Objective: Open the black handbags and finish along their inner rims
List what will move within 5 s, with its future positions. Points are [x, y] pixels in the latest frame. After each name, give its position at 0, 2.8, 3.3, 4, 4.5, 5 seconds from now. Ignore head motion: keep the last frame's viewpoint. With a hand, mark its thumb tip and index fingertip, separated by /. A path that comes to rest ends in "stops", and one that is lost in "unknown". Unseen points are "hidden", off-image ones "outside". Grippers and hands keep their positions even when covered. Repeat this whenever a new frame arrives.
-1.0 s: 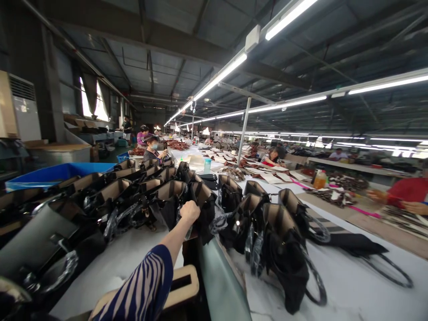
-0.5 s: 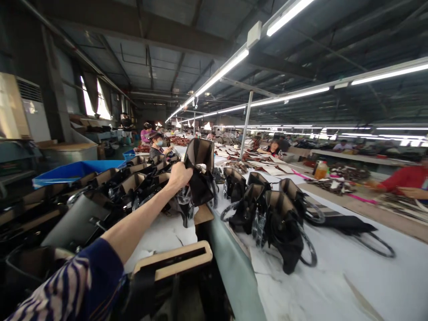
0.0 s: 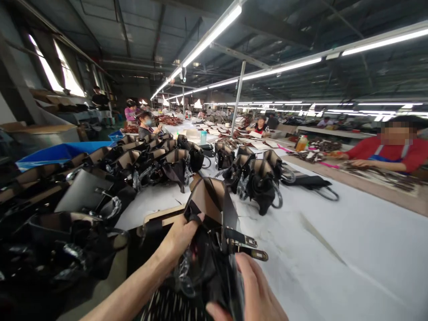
black handbag with tan inner rim: [211, 245] outside [236, 315] [232, 298] [270, 304] outside

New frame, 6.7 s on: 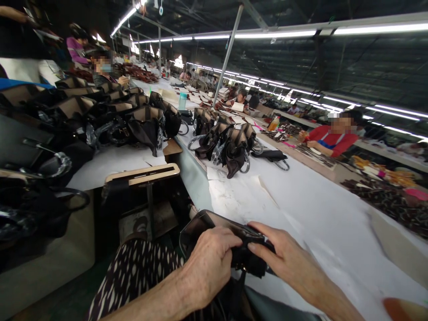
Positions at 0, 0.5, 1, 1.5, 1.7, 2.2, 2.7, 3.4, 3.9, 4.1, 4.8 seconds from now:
black handbag with tan inner rim: [234, 260] [231, 261] [236, 265] [235, 262] [237, 262] [238, 263] [241, 265] [236, 267] [233, 273] [232, 273] [226, 275]
left hand: [227, 249]/[249, 256] [228, 235]/[235, 247] [220, 225]/[221, 237] [211, 225]/[212, 230] [212, 224]/[210, 230] [212, 223]/[204, 225] [214, 228]/[219, 221] [218, 233]/[226, 236] [219, 238]/[227, 242] [219, 238]/[225, 242] [216, 242]/[221, 243]
right hand: [252, 242]/[247, 236] [249, 241]/[243, 227] [254, 236]/[246, 241] [262, 239]/[246, 229] [263, 243]/[247, 231] [266, 245]/[250, 237] [266, 246]/[251, 239] [270, 244]/[260, 236] [245, 233]/[248, 246] [243, 234]/[248, 247] [232, 239]/[237, 252]

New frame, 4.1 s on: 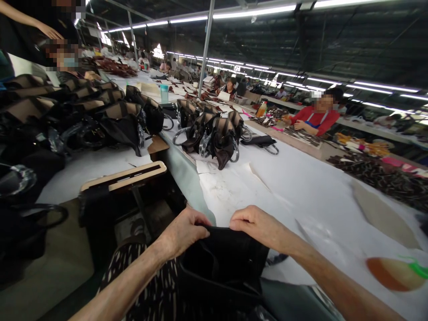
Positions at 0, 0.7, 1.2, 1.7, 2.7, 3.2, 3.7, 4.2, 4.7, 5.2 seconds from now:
black handbag with tan inner rim: [224, 267] [219, 270] [222, 274] [222, 271] [228, 280] [226, 281] [227, 245] [208, 252] [221, 271] [227, 268]
left hand: [209, 235]/[216, 237] [206, 238]/[212, 238] [208, 241]/[212, 239] [211, 235]/[211, 239] [214, 239]/[217, 242] [209, 222]/[212, 228] [222, 234]/[197, 200] [173, 237]/[195, 202] [197, 232]/[209, 200] [207, 228]/[204, 234]
right hand: [234, 226]/[240, 238] [223, 233]/[229, 245] [224, 235]/[235, 239] [235, 226]/[238, 237] [257, 240]/[246, 235] [221, 231]/[226, 245] [225, 195]/[227, 200] [233, 202]/[241, 208] [234, 228]/[242, 227] [233, 226]/[243, 228]

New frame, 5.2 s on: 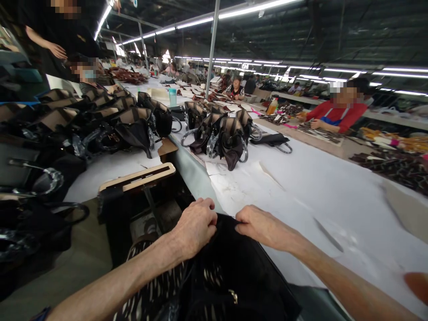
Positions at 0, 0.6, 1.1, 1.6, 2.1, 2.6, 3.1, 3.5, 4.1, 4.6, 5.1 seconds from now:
black handbag with tan inner rim: [235, 272] [237, 270] [241, 277] [241, 279] [242, 278] [242, 277] [244, 277] [246, 280] [241, 274] [200, 248] [184, 266]
left hand: [215, 230]/[212, 236] [211, 229]/[221, 222] [217, 224]/[222, 232] [215, 223]/[219, 230] [219, 221]/[219, 228] [220, 221]/[217, 228] [219, 219]/[218, 218] [222, 222]/[227, 212] [222, 216]/[225, 211] [188, 225]/[208, 211] [183, 233]/[204, 223]
right hand: [242, 229]/[253, 231] [241, 228]/[250, 231] [240, 235]/[252, 236] [241, 236]/[254, 235] [242, 236]/[253, 238] [244, 236]/[257, 235] [243, 237]/[256, 236] [240, 238]/[258, 239] [229, 223]/[243, 234] [220, 204]/[233, 210] [222, 225]/[234, 227]

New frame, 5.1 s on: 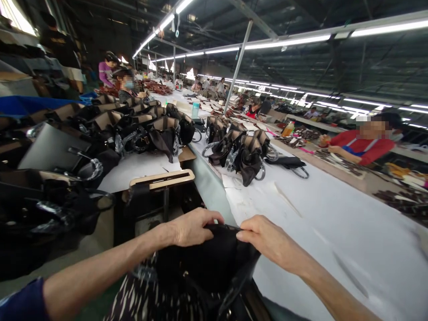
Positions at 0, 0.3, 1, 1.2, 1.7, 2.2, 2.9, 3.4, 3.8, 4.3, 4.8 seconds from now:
black handbag with tan inner rim: [207, 267] [219, 274] [226, 284] [227, 284] [225, 284] [223, 283] [238, 298] [237, 301] [243, 295] [242, 293] [241, 298]
left hand: [209, 236]/[227, 230] [214, 237]/[225, 241] [228, 249]/[231, 242] [230, 247]/[233, 247] [229, 244]/[232, 250] [233, 248]/[238, 256] [206, 254]/[215, 247] [212, 261]/[214, 258] [204, 253]/[208, 247] [202, 250]/[207, 247] [202, 247]/[206, 245]
right hand: [244, 236]/[257, 239] [245, 244]/[259, 248] [249, 250]/[265, 254] [249, 251]/[265, 252] [248, 249]/[263, 251] [240, 250]/[249, 261] [253, 264]/[268, 269] [251, 267]/[268, 277] [258, 272]/[276, 281] [260, 272]/[280, 284] [260, 271]/[281, 279]

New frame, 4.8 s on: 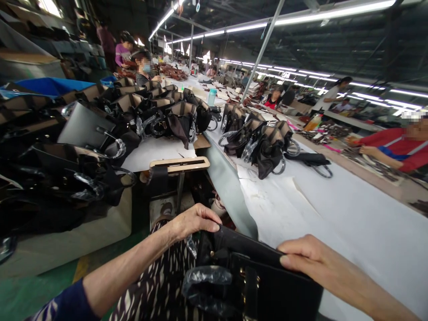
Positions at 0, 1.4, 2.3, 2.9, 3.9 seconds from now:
black handbag with tan inner rim: [257, 281] [248, 284] [241, 284] [241, 270] [232, 221]
left hand: [220, 230]/[223, 229] [246, 245]/[248, 253] [241, 244]/[243, 248] [209, 225]/[213, 229] [220, 199]/[231, 188]
right hand: [278, 261]/[301, 272] [269, 252]/[287, 262] [252, 245]/[271, 256] [252, 238]/[271, 242] [242, 217]/[239, 223]

